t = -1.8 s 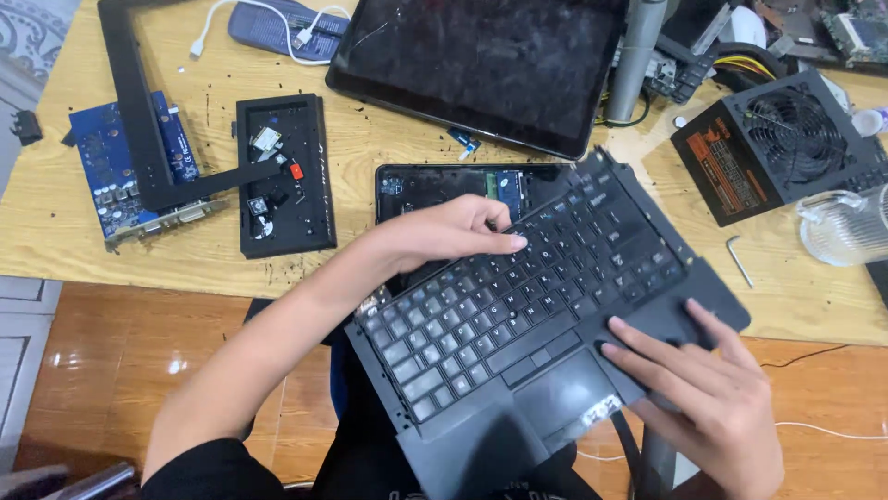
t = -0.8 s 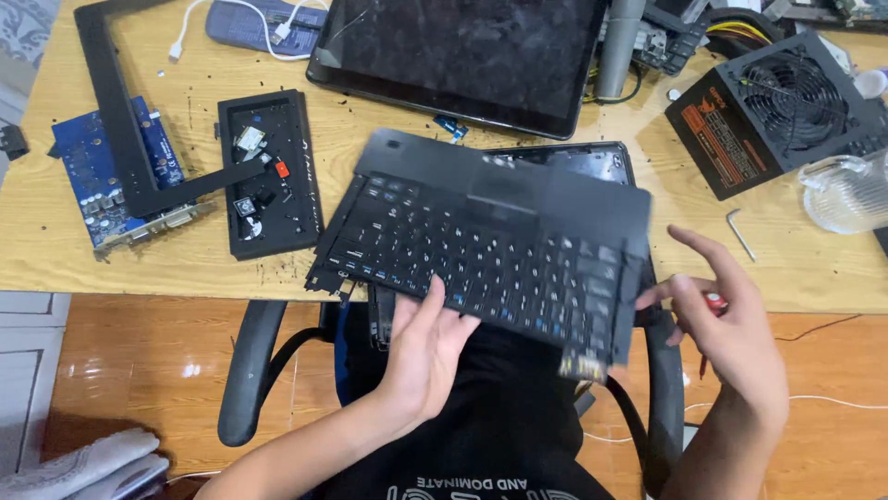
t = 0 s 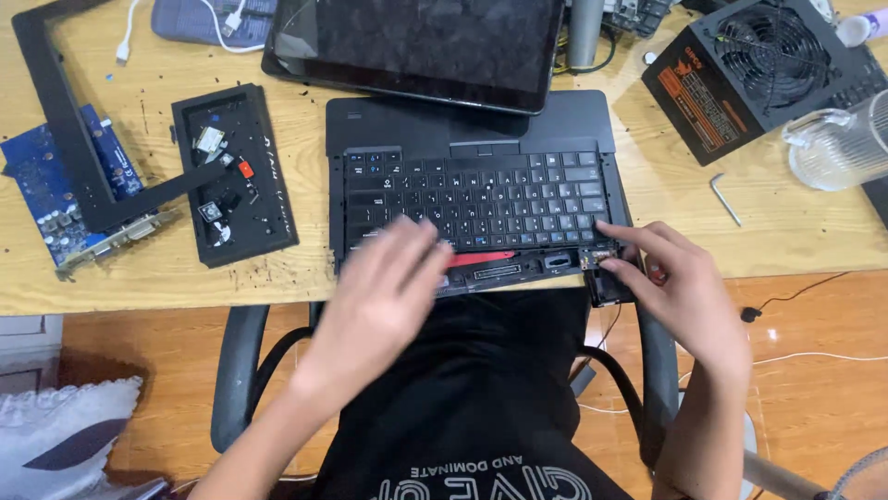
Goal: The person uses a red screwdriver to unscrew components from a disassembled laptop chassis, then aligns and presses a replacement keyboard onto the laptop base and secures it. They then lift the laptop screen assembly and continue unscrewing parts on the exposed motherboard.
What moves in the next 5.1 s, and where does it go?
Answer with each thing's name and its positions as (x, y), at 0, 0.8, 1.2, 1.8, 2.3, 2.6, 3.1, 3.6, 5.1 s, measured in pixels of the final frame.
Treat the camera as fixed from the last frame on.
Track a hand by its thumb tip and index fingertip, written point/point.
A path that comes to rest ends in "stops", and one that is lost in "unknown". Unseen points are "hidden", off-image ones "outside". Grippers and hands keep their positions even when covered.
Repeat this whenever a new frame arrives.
red screwdriver: hidden hidden hidden hidden (630, 296) (632, 299) (629, 295) (352, 186) (254, 52)
left hand: (446, 296)/(455, 262) (409, 265)/(416, 219) (440, 261)/(396, 168) (453, 281)/(455, 236) (503, 313)/(472, 240) (456, 337)/(437, 274) (385, 321)/(370, 259) (367, 306)/(359, 256) (209, 117)/(214, 112)
right hand: (605, 267)/(600, 222) (600, 247)/(616, 207) (585, 258)/(614, 209) (588, 246)/(612, 205) (513, 271)/(512, 243) (510, 269)/(511, 243) (510, 268)/(505, 238) (336, 198)/(310, 137) (238, 52)/(246, 20)

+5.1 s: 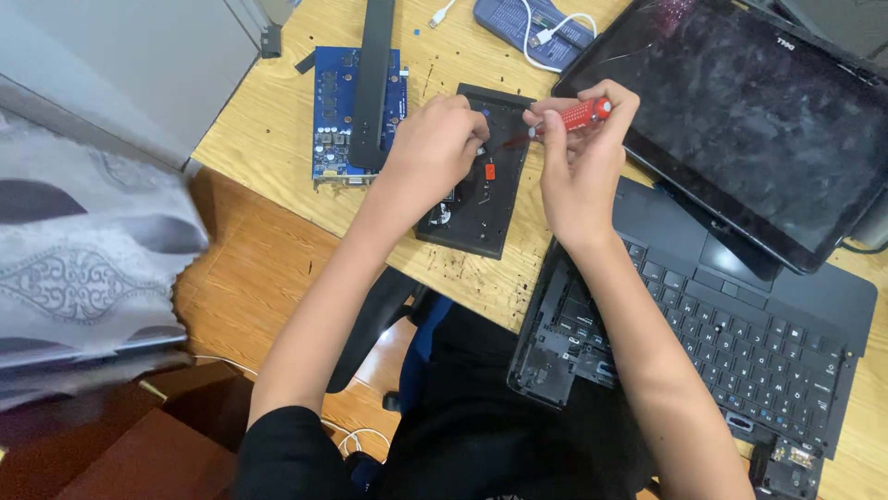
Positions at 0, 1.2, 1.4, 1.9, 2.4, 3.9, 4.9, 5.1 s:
red screwdriver: (566, 119) (852, 333) (851, 356) (817, 377) (741, 364) (651, 362) (682, 377) (680, 375)
tiny screw: hidden (687, 269) (688, 288) (670, 318) (625, 336) hidden hidden hidden
left hand: (474, 141)/(480, 138) (678, 280)/(685, 267) (677, 292)/(685, 279) (658, 325)/(656, 314) (618, 346)/(616, 332) (535, 376)/(564, 337) (565, 363)/(563, 341) (572, 359)/(566, 339)
right hand: (551, 111)/(581, 93) outside (877, 350)/outside (801, 355)/outside (720, 359)/(840, 378) (630, 360)/(714, 361) (668, 370)/(765, 395) (669, 371)/(771, 389)

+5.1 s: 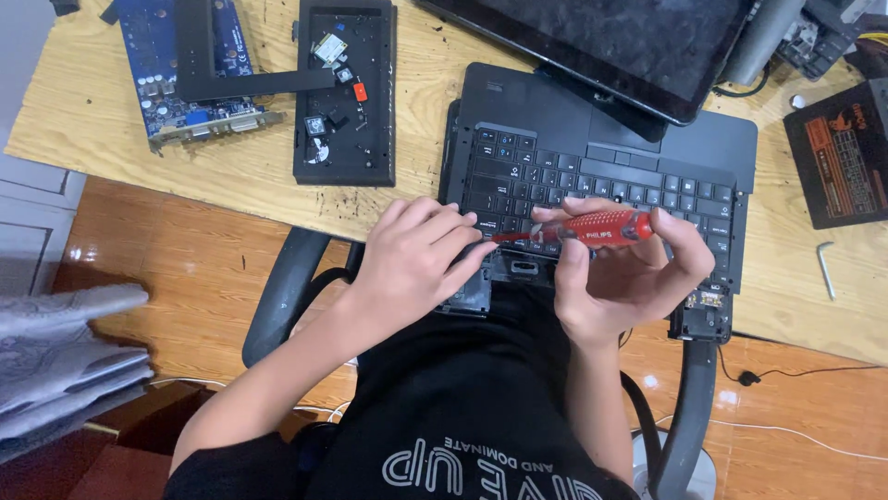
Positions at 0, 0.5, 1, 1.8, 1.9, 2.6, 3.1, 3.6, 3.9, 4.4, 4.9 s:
red screwdriver: (579, 231) (580, 231) (580, 232) (579, 235) (580, 235) (585, 227) (586, 226) (582, 225) (578, 220) (592, 226) (549, 231)
left hand: (487, 253)/(476, 234) (486, 255)/(475, 234) (478, 253)/(478, 234) (478, 249)/(475, 236) (475, 249)/(473, 234) (471, 246)/(471, 232) (469, 245)/(470, 232) (472, 244)/(472, 231) (469, 246)/(470, 231) (477, 273)/(464, 240) (462, 291)/(471, 248)
right hand: (570, 232)/(656, 214) (569, 233)/(651, 222) (573, 232)/(659, 220) (573, 236)/(657, 225) (577, 237)/(661, 225) (601, 225)/(668, 215) (602, 223)/(667, 214) (596, 225)/(665, 214) (565, 228)/(660, 206) (571, 225)/(674, 211) (517, 233)/(604, 212)

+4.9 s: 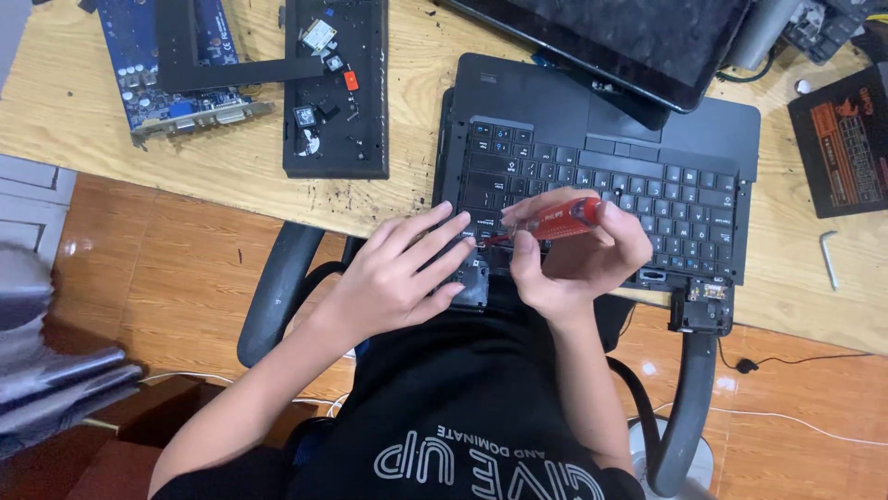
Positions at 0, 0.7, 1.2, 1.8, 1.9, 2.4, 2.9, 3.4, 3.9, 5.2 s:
red screwdriver: (547, 225) (524, 223) (516, 214) (515, 235) (518, 236) (509, 237) (513, 234) (505, 252) (515, 266) (523, 253)
left hand: (458, 285)/(467, 241) (458, 287)/(467, 244) (466, 323)/(470, 244) (475, 320)/(472, 242) (475, 322)/(472, 244) (475, 322)/(469, 244) (439, 274)/(471, 252) (431, 289)/(473, 255) (431, 279)/(475, 250) (428, 282)/(476, 250)
right hand: (514, 227)/(603, 206) (508, 236)/(573, 200) (518, 232)/(550, 182) (511, 250)/(538, 221) (520, 247)/(542, 223) (505, 254)/(520, 225) (519, 242)/(533, 197) (511, 256)/(523, 227) (506, 280)/(524, 257) (513, 259)/(538, 242)

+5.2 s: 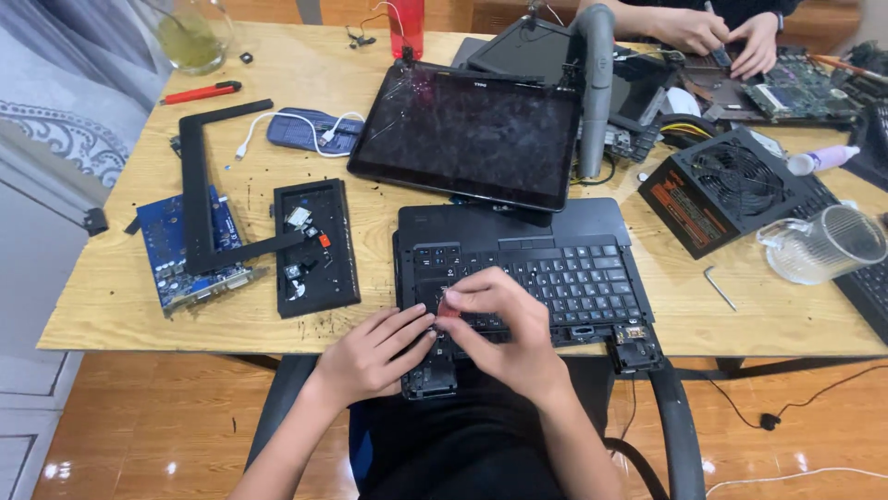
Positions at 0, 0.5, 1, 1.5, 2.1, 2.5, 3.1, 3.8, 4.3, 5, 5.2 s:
red screwdriver: (447, 308) (441, 314) (449, 312) (422, 317) (444, 303) (440, 308) (442, 309) (441, 314) (439, 317) (435, 308) (440, 302)
right hand: (444, 317)/(452, 296) (446, 327)/(443, 302) (451, 321)/(454, 295) (423, 333)/(424, 311) (446, 315)/(454, 289) (446, 318)/(445, 290) (444, 323)/(452, 297) (437, 327)/(449, 304) (439, 328)/(445, 307) (438, 321)/(446, 300) (438, 313)/(451, 293)

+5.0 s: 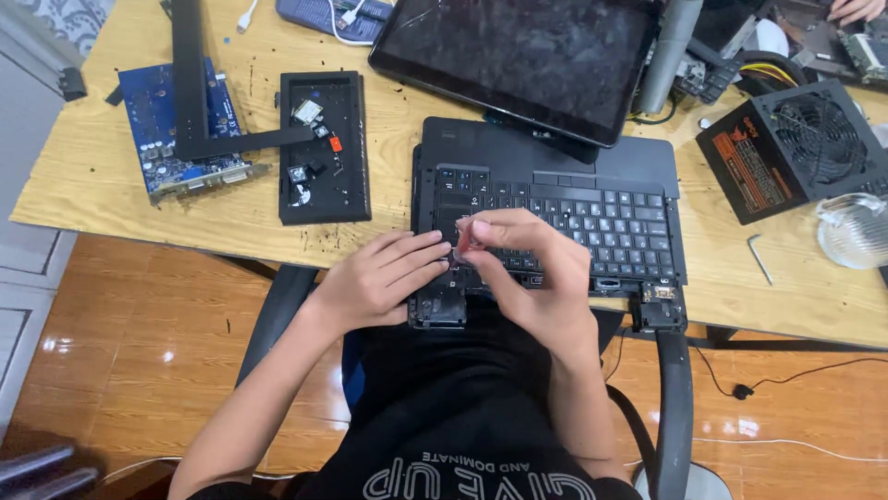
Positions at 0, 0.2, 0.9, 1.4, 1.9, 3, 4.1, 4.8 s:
red screwdriver: (466, 237) (473, 232) (474, 233) (456, 229) (356, 47) (328, 43) (665, 260) (627, 325)
tiny screw: hidden hidden hidden hidden hidden hidden (555, 226) (500, 260)
left hand: (408, 293)/(444, 259) (408, 296)/(442, 258) (401, 292)/(436, 262) (400, 287)/(432, 258) (306, 98)/(302, 82) (308, 48)/(309, 50) (548, 228)/(542, 221) (489, 266)/(483, 256)
right hand: (467, 253)/(482, 230) (467, 244)/(488, 222) (469, 241)/(491, 220) (455, 246)/(481, 202) (358, 71)/(354, 45) (320, 53)/(326, 42) (654, 263)/(647, 239) (622, 345)/(620, 309)

